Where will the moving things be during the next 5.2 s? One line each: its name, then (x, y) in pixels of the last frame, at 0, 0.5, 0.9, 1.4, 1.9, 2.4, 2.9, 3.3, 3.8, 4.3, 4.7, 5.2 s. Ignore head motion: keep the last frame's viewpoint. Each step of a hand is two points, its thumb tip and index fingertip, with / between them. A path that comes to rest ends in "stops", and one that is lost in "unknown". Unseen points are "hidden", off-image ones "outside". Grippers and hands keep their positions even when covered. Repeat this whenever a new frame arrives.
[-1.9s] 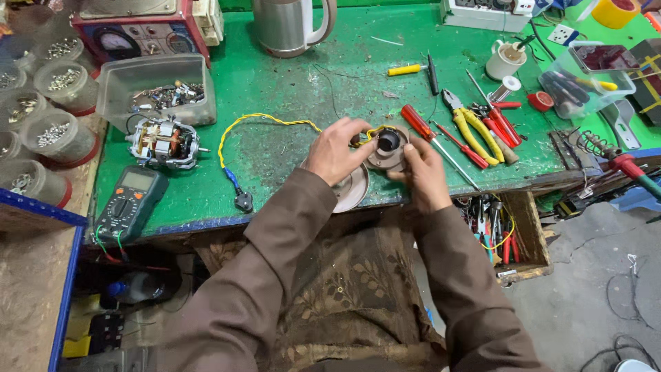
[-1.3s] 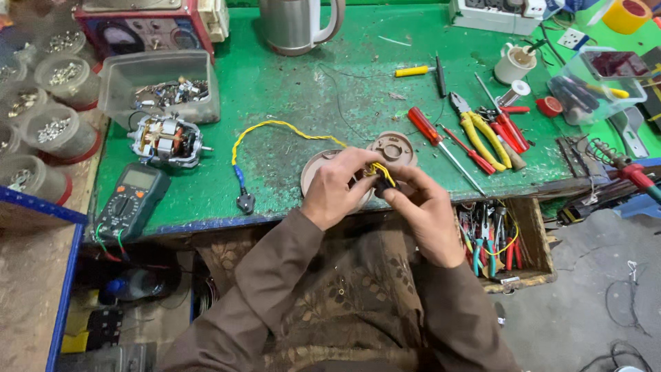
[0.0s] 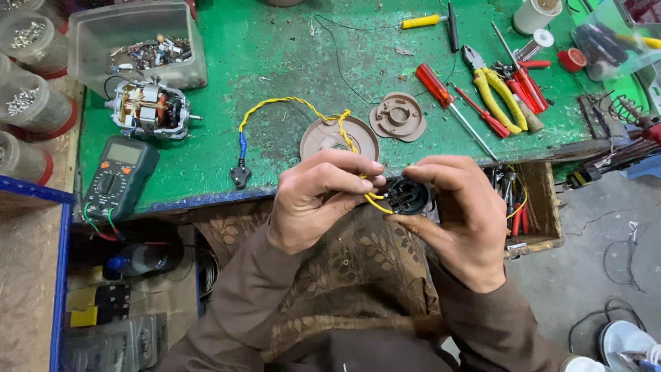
black round kettle connector: (407, 195) (405, 196) (404, 195) (402, 194) (375, 186) (280, 154) (322, 166) (334, 162) (337, 158) (330, 152) stops
yellow twisted power cord with plug: (299, 100) (305, 99) (306, 99) (302, 100) (316, 106) (313, 95) (301, 85) (311, 86) (324, 82) (331, 71) (329, 72) (313, 74)
large round brown kettle base: (339, 143) (339, 143) (339, 143) (339, 143) (339, 143) (341, 152) (340, 85) stops
left hand: (367, 193)/(367, 191) (362, 194)/(362, 191) (363, 193)/(363, 191) (363, 192)/(363, 190) (352, 197)/(351, 173) (275, 157)/(283, 129) (321, 173)/(326, 151) (335, 176)/(340, 146) (340, 171)/(342, 144) (335, 165)/(332, 138) stops
right hand: (391, 216)/(414, 173) (387, 215)/(411, 173) (389, 214)/(411, 171) (389, 215)/(409, 170) (355, 199)/(385, 167) (341, 190)/(343, 179) (357, 140)/(354, 127) (441, 220)/(437, 207) (533, 233)/(532, 238) (488, 207)/(516, 191) (503, 207)/(516, 200) (465, 212)/(468, 207)

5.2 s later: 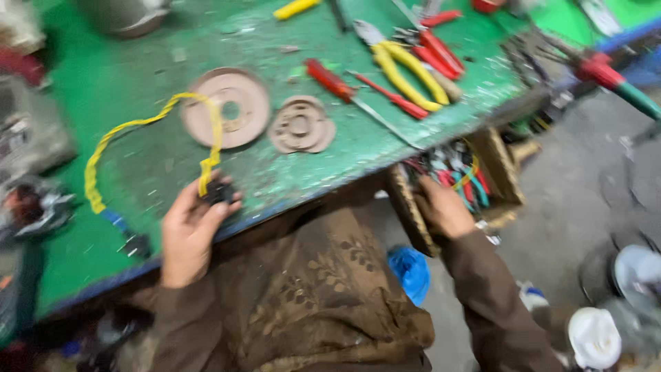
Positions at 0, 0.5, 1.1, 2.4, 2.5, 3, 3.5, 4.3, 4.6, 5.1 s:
black round kettle connector: (218, 193) (189, 204) (188, 206) (197, 210) (200, 208) (203, 207) (203, 205) (210, 203) stops
yellow twisted power cord with plug: (160, 116) (99, 143) (90, 147) (94, 141) (96, 141) (100, 142) (100, 140) (112, 137) stops
small green and red screwdriver: hidden (433, 198) (325, 241) (204, 229) (194, 227) (188, 223) (206, 206) (193, 211) (196, 211) (217, 204)
left hand: (227, 206)/(218, 177) (194, 216)/(193, 180) (200, 216)/(194, 184) (215, 222)/(198, 189) (218, 221)/(200, 187) (222, 220)/(203, 187) (219, 215)/(202, 185) (224, 210)/(211, 180) stops
right hand: (415, 197)/(418, 191) (455, 182)/(452, 170) (322, 251)/(324, 230) (206, 235)/(207, 231) (197, 228)/(193, 225) (189, 226)/(183, 224) (200, 217)/(223, 197) (196, 218)/(193, 219) (198, 219)/(194, 212) (212, 216)/(216, 189)

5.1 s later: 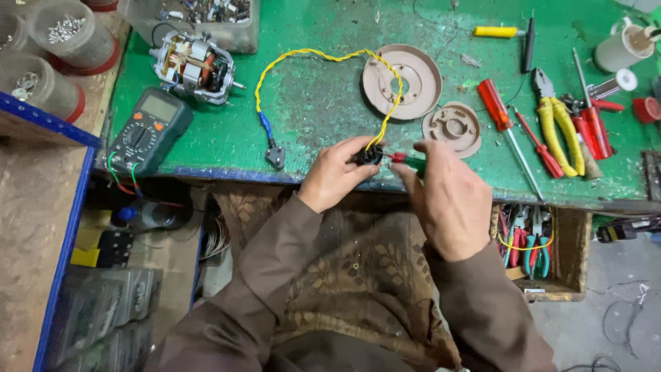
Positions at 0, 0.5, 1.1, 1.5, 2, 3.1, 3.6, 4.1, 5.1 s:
black round kettle connector: (370, 155) (361, 155) (392, 179) (406, 191) (405, 190) (397, 196) (390, 200) (391, 209) (383, 206)
yellow twisted power cord with plug: (336, 59) (332, 60) (339, 69) (344, 77) (347, 82) (342, 79) (343, 80) (344, 81) (343, 88)
small green and red screwdriver: (407, 161) (433, 168) (422, 149) stops
left hand: (379, 168)/(382, 138) (373, 169)/(370, 137) (403, 194)/(394, 163) (393, 177)/(394, 169) (401, 173)/(401, 173) (401, 176)/(402, 175) (398, 187)/(394, 184) (393, 189)/(390, 188) (396, 184)/(393, 184)
right hand: (397, 169)/(416, 148) (426, 173)/(443, 167) (408, 185)/(405, 167) (415, 194)/(413, 171) (406, 201)/(412, 173) (402, 192)/(406, 183) (395, 201)/(397, 196) (400, 202)/(399, 203) (396, 197)/(394, 191)

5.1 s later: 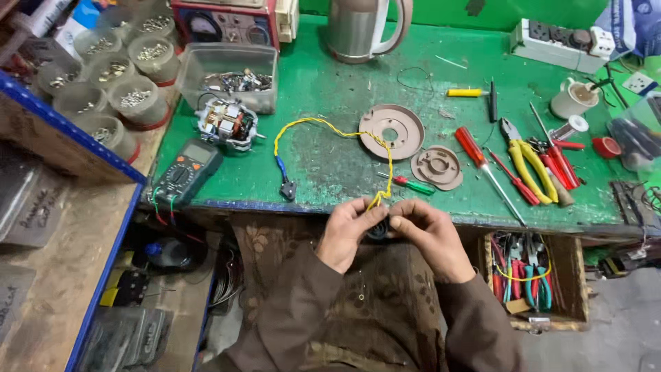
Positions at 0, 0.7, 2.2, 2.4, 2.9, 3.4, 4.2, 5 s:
black round kettle connector: (379, 227) (382, 218) (398, 219) (411, 216) (414, 217) (412, 217) stops
yellow twisted power cord with plug: (342, 134) (344, 131) (348, 130) (350, 128) (354, 129) stops
left hand: (388, 207)/(386, 209) (387, 195)/(389, 199) (395, 196)/(398, 197) (399, 202)/(399, 198) (399, 204)/(399, 203) (404, 201)/(402, 204) (405, 198)/(400, 204) (402, 199)/(394, 206)
right hand: (390, 219)/(388, 215) (382, 232)/(401, 201) (390, 231)/(416, 202) (407, 229)/(427, 204) (412, 230)/(428, 204) (411, 229)/(425, 204) (408, 227)/(423, 202) (405, 228)/(421, 203)

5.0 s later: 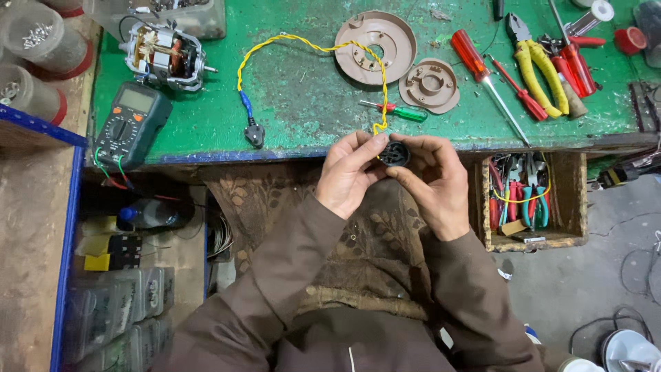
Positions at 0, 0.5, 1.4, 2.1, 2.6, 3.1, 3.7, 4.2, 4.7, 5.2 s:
black round kettle connector: (393, 154) (367, 137) (360, 131) (361, 132) (360, 133) (359, 133) (360, 140) (362, 140) (362, 135) (360, 132)
yellow twisted power cord with plug: (322, 50) (306, 41) (303, 41) (302, 42) (302, 38) (300, 39) (295, 44) (296, 45) (304, 44) (301, 41)
small green and red screwdriver: (399, 111) (397, 110) (389, 135) (385, 135) (382, 134) (383, 135) (384, 136) (387, 133) (392, 140) (389, 141)
left hand: (384, 135)/(377, 144) (361, 119)/(351, 128) (355, 113)/(348, 123) (356, 114)/(350, 124) (357, 114)/(350, 124) (355, 114)/(350, 124) (351, 125)/(342, 133) (355, 126)/(343, 134) (365, 143)/(353, 126) (363, 139)/(352, 124)
right hand: (390, 170)/(408, 138) (411, 116)/(412, 97) (393, 142)/(403, 131) (390, 141)/(398, 129) (379, 136)/(390, 125) (373, 128)/(407, 127) (375, 150)/(394, 133) (378, 146)/(402, 132) (392, 155)/(400, 134) (391, 155)/(398, 136)

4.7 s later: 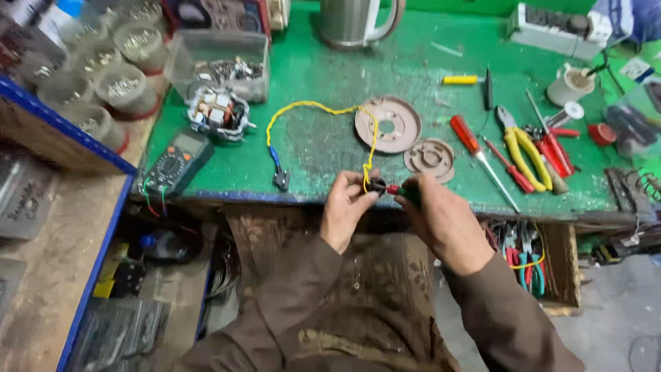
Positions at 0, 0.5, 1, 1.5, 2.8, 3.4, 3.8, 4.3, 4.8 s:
black round kettle connector: (376, 187) (374, 184) (377, 186) (381, 187) (329, 153) (348, 168) (357, 171) hidden hidden
yellow twisted power cord with plug: (335, 112) (333, 109) (333, 108) (334, 108) (349, 103) (335, 107) (332, 103) (334, 104) (346, 105)
small brown plastic cover plate: (430, 160) (430, 160) (430, 160) (430, 160) (434, 149) (412, 159) (413, 160) (410, 164) (440, 167)
small green and red screwdriver: (403, 192) (400, 193) (395, 188) (393, 189) hidden (463, 166) (463, 166) (463, 166) hidden
left hand: (378, 194)/(368, 179) (376, 190)/(367, 177) (381, 194)/(374, 182) (383, 196)/(376, 184) (343, 173)/(326, 132) (363, 173)/(361, 149) (372, 177)/(370, 153) (396, 182)/(395, 178) (424, 178)/(420, 175)
right hand: (402, 205)/(409, 188) (400, 205)/(407, 190) (409, 205)/(390, 190) (400, 205)/(393, 191) (434, 162)/(437, 157) (425, 168)/(421, 168) (425, 170)/(420, 168) (421, 174)/(419, 175) (450, 170)/(444, 173)

